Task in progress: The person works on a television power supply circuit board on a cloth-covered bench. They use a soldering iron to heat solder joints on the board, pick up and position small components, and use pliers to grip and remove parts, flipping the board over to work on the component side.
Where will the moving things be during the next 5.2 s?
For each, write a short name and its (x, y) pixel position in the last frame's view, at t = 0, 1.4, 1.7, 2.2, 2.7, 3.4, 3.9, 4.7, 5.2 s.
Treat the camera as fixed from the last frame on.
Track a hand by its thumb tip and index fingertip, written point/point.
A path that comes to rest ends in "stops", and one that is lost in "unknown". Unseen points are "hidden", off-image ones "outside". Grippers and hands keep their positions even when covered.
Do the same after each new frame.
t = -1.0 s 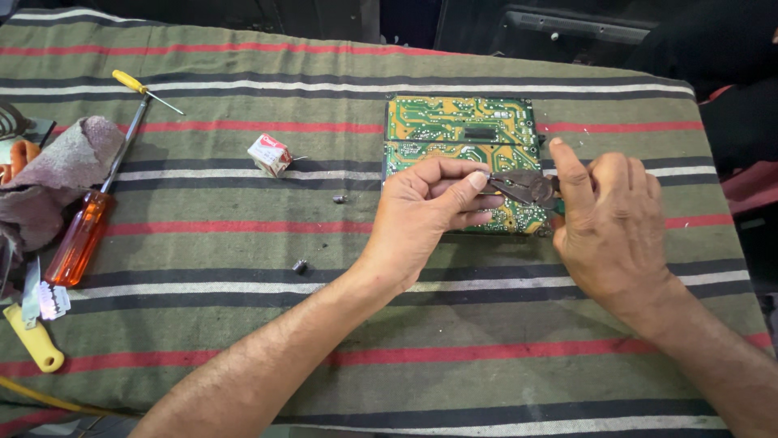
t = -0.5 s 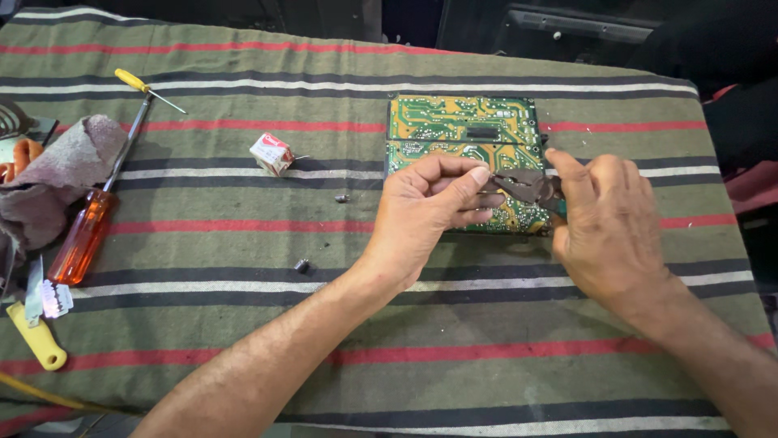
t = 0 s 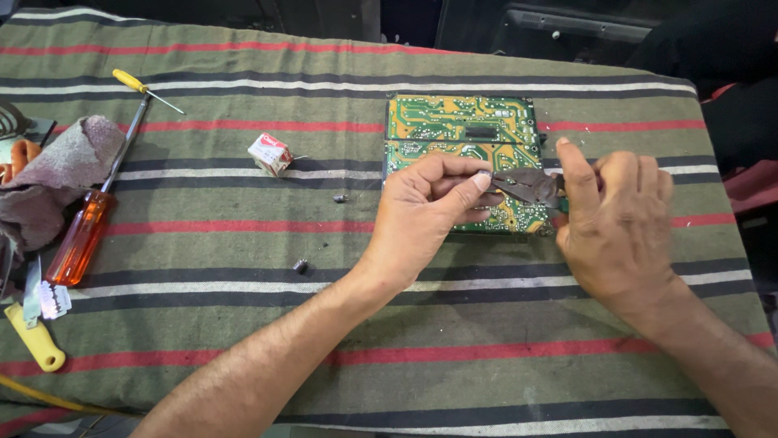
green-handled pliers: (564, 193) (621, 159) (613, 174) stops
power supply circuit board: (464, 163) (464, 163) (464, 163) (464, 163) (464, 163) (464, 163) (464, 163) (533, 85) (498, 124)
small dark capacitor: (489, 176) (478, 169) (480, 175) (504, 203) (506, 210) (381, 117) (386, 122) (421, 95) (432, 103)
left hand: (480, 178)/(489, 169) (468, 171)/(484, 156) (472, 177)/(487, 162) (492, 204)/(508, 192) (498, 210)/(514, 200) (381, 119)/(381, 119) (385, 123)/(387, 126) (409, 102)/(413, 86) (425, 112)/(427, 94)
right hand: (574, 203)/(561, 142) (595, 167)/(626, 153) (561, 180)/(562, 176) (519, 215)/(515, 204) (524, 217)/(517, 210) (445, 247)/(447, 207) (453, 246)/(458, 206) (662, 87)/(638, 135) (597, 116)/(579, 121)

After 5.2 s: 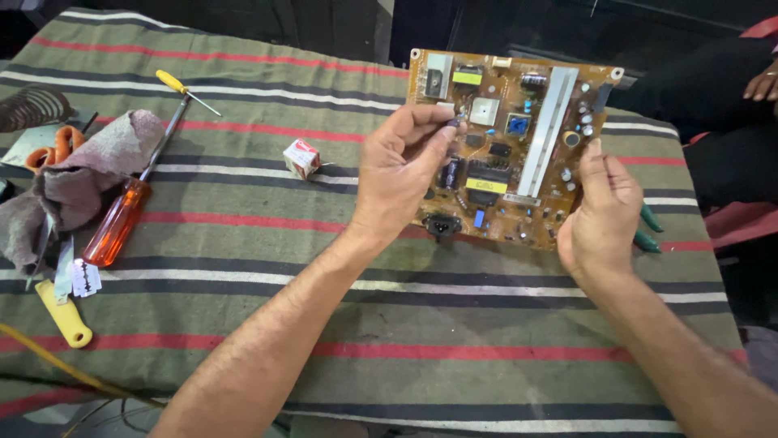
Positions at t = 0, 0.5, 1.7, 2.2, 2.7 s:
power supply circuit board: (507, 148) (494, 151) (485, 155) stops
small dark capacitor: (455, 124) (475, 153) (560, 169) stops
left hand: (448, 132)/(451, 116) (468, 159)/(473, 148) (549, 175)/(556, 157) (552, 178)/(553, 168) (557, 176)/(555, 169)
right hand: (596, 147)/(579, 150) (593, 148)/(569, 155) (583, 179)/(557, 152) (580, 183)/(554, 165) (581, 186)/(556, 171)

